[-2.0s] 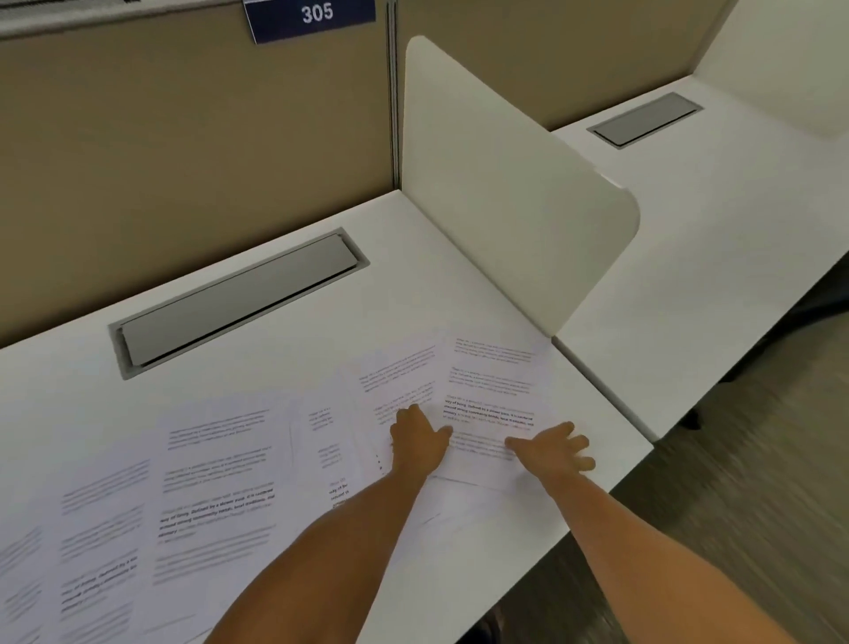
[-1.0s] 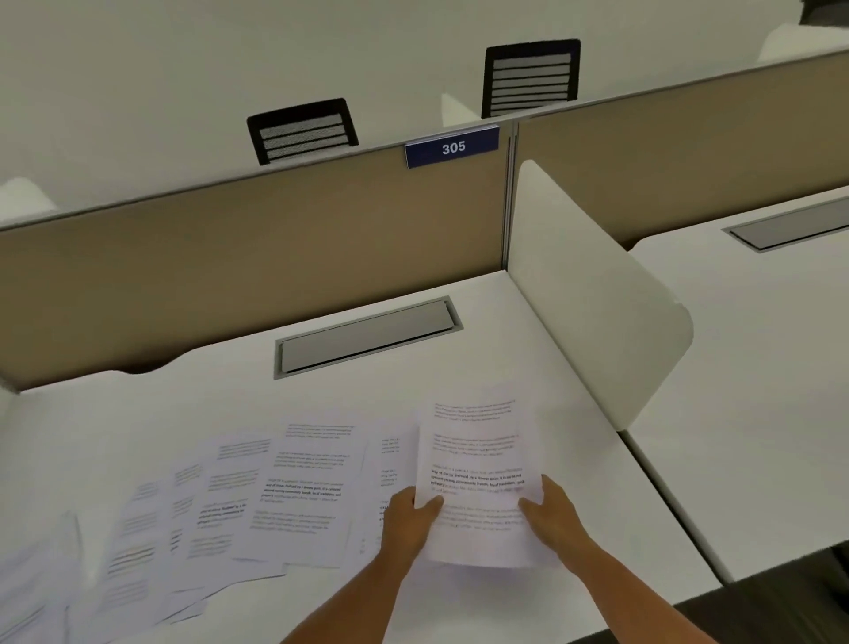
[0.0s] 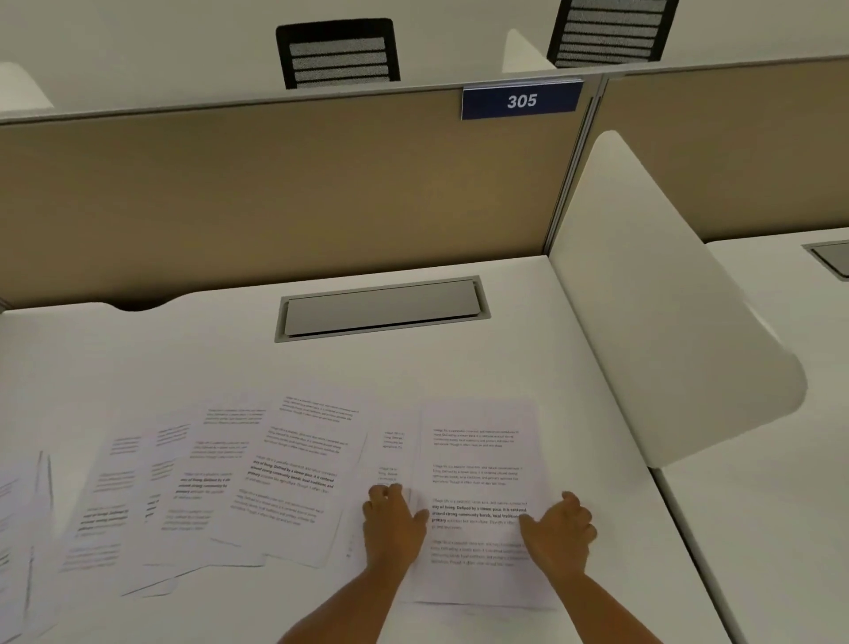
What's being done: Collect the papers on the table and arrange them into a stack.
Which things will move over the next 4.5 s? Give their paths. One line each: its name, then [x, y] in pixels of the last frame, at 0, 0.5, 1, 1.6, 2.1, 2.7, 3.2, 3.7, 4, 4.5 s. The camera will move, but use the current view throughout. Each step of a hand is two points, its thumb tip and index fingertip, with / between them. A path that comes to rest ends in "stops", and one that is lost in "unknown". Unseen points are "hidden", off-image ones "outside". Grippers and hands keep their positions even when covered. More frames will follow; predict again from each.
stack of printed papers: [478, 502] [470, 497] [464, 502] [476, 507] [429, 517] [435, 512] [436, 506] [438, 516] [445, 526] [420, 530]
left hand: [427, 503]/[397, 481] [437, 492]/[396, 475] [435, 503]/[424, 483] [437, 516]/[434, 482] [390, 520]/[388, 493] [399, 506]/[369, 489] [403, 509]/[377, 490] [410, 530]/[407, 513] [402, 540]/[407, 512] [363, 561]/[365, 528]
right hand: [520, 518]/[566, 500] [497, 514]/[537, 502] [489, 527]/[527, 514] [507, 520]/[514, 508] [463, 533]/[470, 514] [474, 519]/[501, 512] [457, 518]/[490, 503] [463, 542]/[481, 521] [476, 546]/[490, 532] [468, 554]/[480, 521]

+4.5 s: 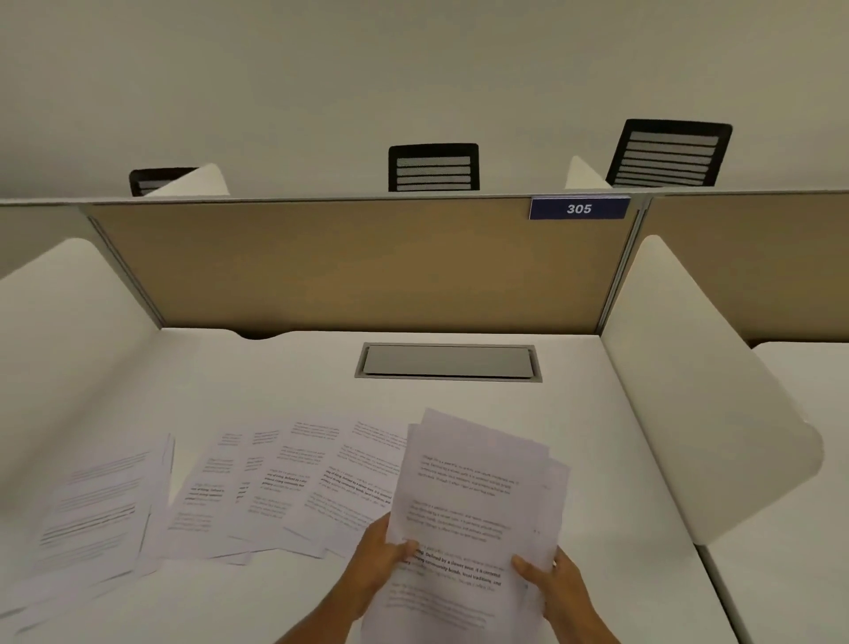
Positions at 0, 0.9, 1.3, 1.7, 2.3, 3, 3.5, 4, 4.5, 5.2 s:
stack of printed papers: [467, 538] [374, 535] [361, 536] [360, 535] [359, 533] [363, 541] [356, 504] [355, 483] [353, 475] [299, 489]
left hand: [418, 547]/[422, 523] [345, 539]/[341, 513] [332, 532]/[329, 516] [328, 519]/[328, 504] [328, 526]/[331, 502] [327, 534]/[325, 520] [325, 495]/[322, 473] [321, 471]/[323, 454] [330, 462]/[313, 444] [273, 477]/[267, 468]
right hand: [508, 565]/[521, 545] [415, 550]/[430, 553] [385, 552]/[435, 540] [423, 559]/[420, 571] [414, 529]/[408, 535] [402, 567]/[412, 569] [392, 521]/[402, 512] [393, 485]/[409, 486] [382, 485]/[408, 469] [325, 491]/[348, 475]

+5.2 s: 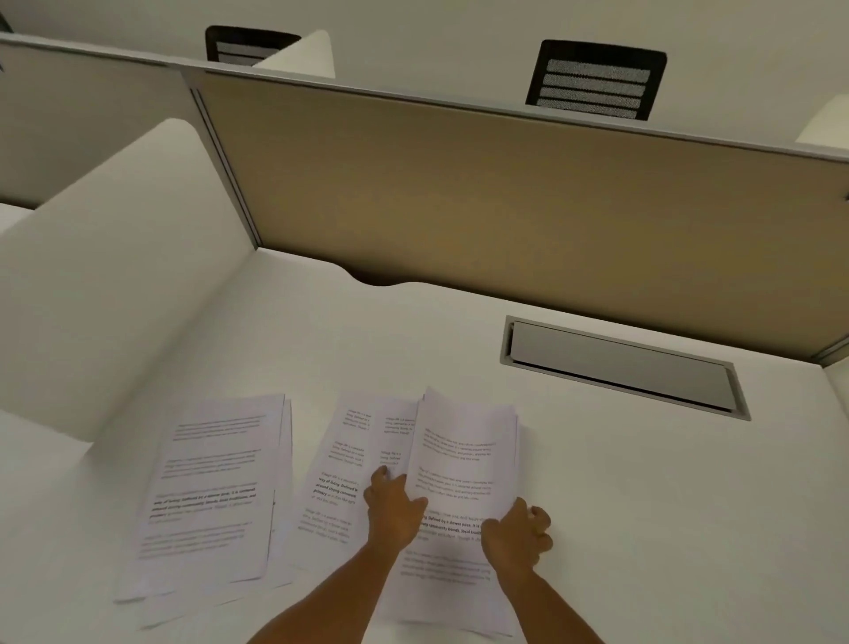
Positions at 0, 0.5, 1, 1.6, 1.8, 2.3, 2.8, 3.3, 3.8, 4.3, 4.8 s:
stack of printed papers: [455, 515] [454, 511] [409, 484] [394, 502] [396, 499] [410, 507] [421, 507] [414, 509] [416, 504] [424, 540] [437, 612]
left hand: [424, 495]/[410, 475] [422, 498]/[418, 473] [372, 482]/[362, 461] [360, 495]/[327, 475] [363, 490]/[332, 474] [381, 499]/[359, 477] [390, 502]/[371, 477] [369, 489]/[343, 478] [357, 465]/[333, 460] [371, 546]/[365, 528] [395, 640]/[396, 601]
right hand: [492, 529]/[513, 507] [497, 526]/[520, 494] [452, 492]/[444, 475] [425, 508]/[450, 483] [426, 505]/[454, 485] [440, 513]/[464, 505] [463, 505]/[506, 481] [494, 513]/[480, 508] [465, 490]/[469, 492] [470, 550]/[472, 533] outside/[474, 600]

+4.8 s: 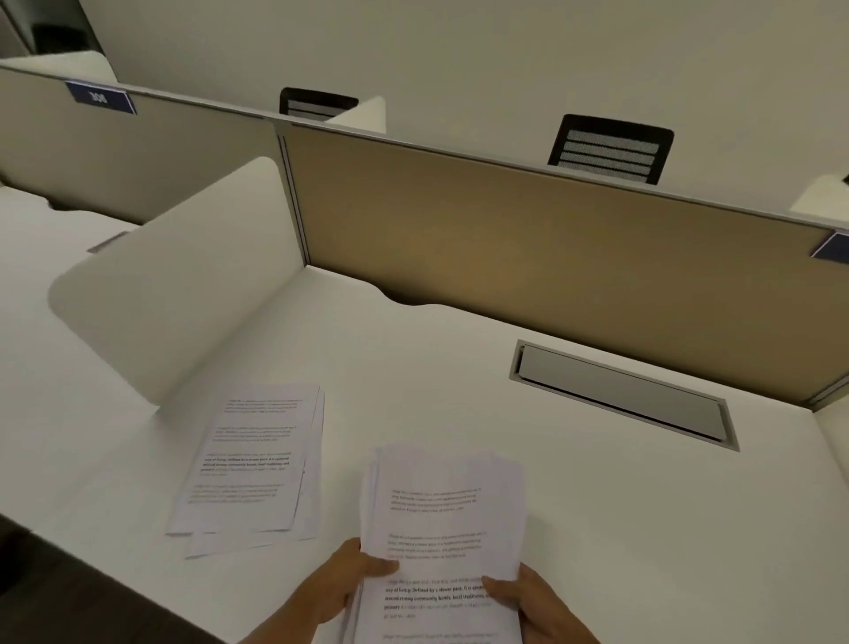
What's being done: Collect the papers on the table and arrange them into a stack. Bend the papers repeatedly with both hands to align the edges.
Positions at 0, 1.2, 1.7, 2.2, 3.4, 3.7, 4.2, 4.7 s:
stack of printed papers: [438, 564] [261, 461] [244, 450] [253, 456] [273, 471] [279, 477] [306, 426] [401, 444]
left hand: [401, 576]/[403, 554] [227, 476]/[242, 457] [215, 442]/[218, 424] [220, 449]/[200, 445] [242, 461]/[243, 448] [250, 462]/[243, 448] [270, 422]/[281, 406] [364, 447]/[371, 422]
right hand: [478, 594]/[470, 563] [298, 471]/[303, 458] [292, 448]/[287, 440] [283, 439]/[306, 439] [300, 467]/[312, 457] [310, 475]/[319, 461] [332, 438]/[348, 427] [438, 461]/[445, 441]

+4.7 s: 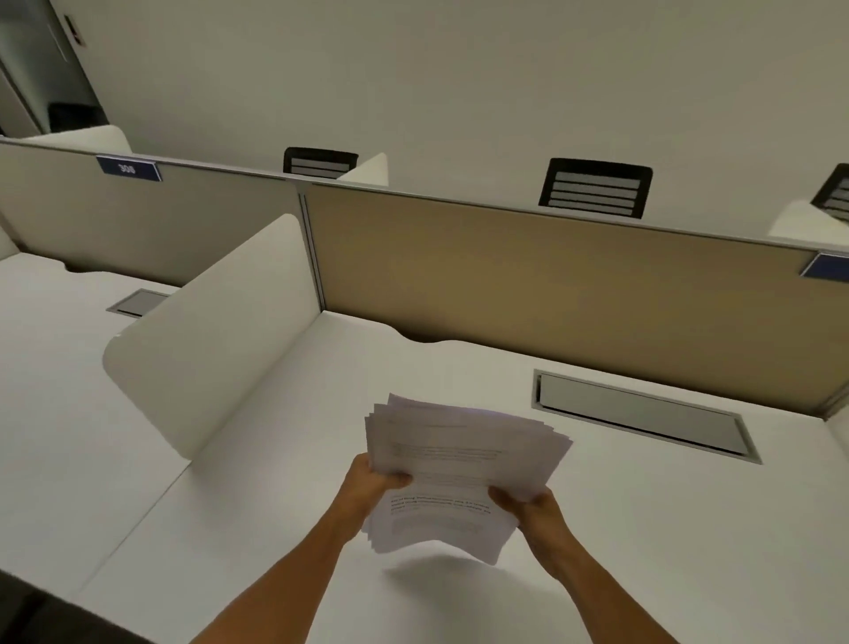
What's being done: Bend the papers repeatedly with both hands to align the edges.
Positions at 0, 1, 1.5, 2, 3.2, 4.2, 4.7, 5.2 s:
stack of printed papers: [448, 478] [503, 502] [521, 518] [522, 516] [535, 524] [533, 531] [532, 531] [553, 543]
left hand: [414, 484]/[415, 459] [480, 494]/[476, 470] [484, 479]/[479, 478] [501, 498]/[494, 484] [510, 501]/[502, 495] [506, 518]/[497, 501] [505, 537]/[497, 516] [497, 470]/[505, 425]
right hand: [487, 492]/[489, 472] [551, 496]/[559, 479] [565, 508]/[566, 490] [549, 510]/[551, 502] [568, 515]/[569, 513] [570, 527]/[565, 524] [572, 540]/[562, 544] [575, 508]/[576, 525]

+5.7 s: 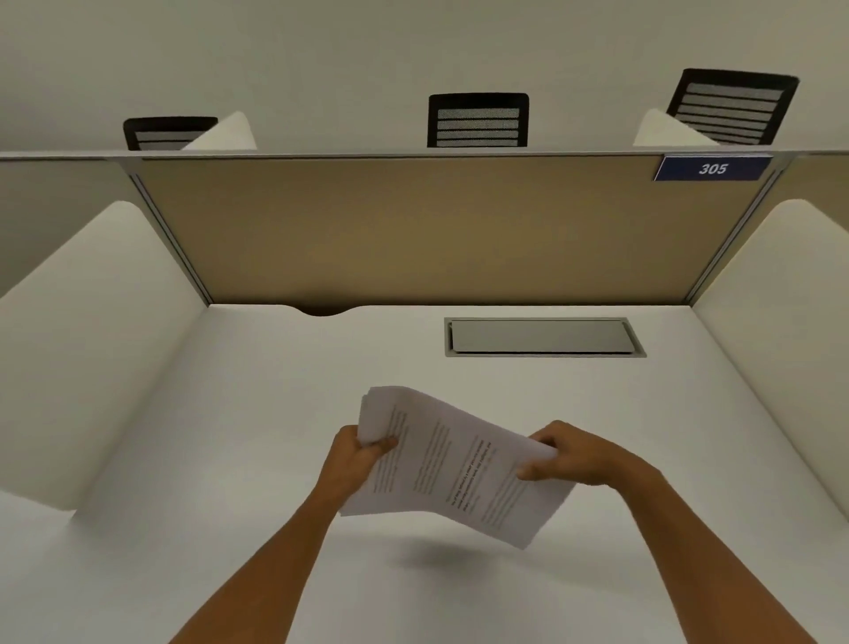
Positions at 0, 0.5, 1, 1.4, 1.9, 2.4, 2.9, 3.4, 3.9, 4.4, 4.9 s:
stack of printed papers: [454, 465] [457, 472] [446, 484] [442, 481] [447, 477] [451, 481] [449, 479] [449, 479] [446, 480] [472, 495] [463, 458]
left hand: [397, 437]/[394, 441] [399, 468]/[395, 463] [384, 494]/[377, 475] [383, 489]/[372, 470] [386, 486]/[378, 470] [391, 495]/[381, 471] [390, 499]/[383, 478] [387, 504]/[381, 489] [377, 489]/[370, 470] [458, 457]/[462, 424] [429, 431]/[431, 430]
right hand: [512, 467]/[509, 464] [521, 472]/[515, 469] [506, 483]/[502, 467] [500, 475]/[490, 455] [504, 483]/[506, 468] [511, 487]/[509, 472] [509, 489]/[509, 474] [508, 495]/[506, 484] [512, 476]/[510, 487] [503, 436]/[501, 445] [526, 438]/[512, 432]

